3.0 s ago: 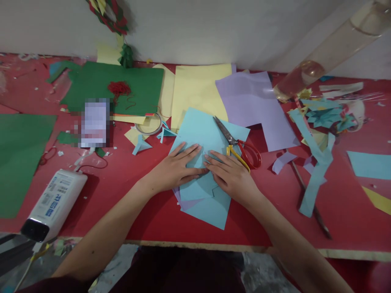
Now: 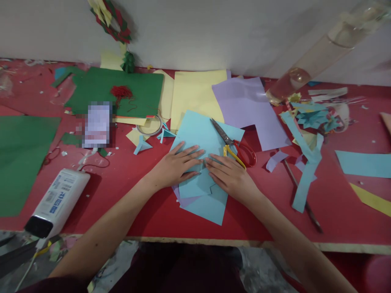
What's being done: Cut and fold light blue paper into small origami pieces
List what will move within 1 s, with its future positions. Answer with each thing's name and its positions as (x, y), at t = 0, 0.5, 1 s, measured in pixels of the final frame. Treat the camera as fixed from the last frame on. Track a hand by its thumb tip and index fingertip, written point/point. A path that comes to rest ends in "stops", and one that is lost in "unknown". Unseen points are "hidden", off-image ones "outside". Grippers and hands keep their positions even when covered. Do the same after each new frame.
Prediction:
right hand: (212, 173)/(204, 167) (217, 179)/(209, 171) (217, 173)/(210, 170)

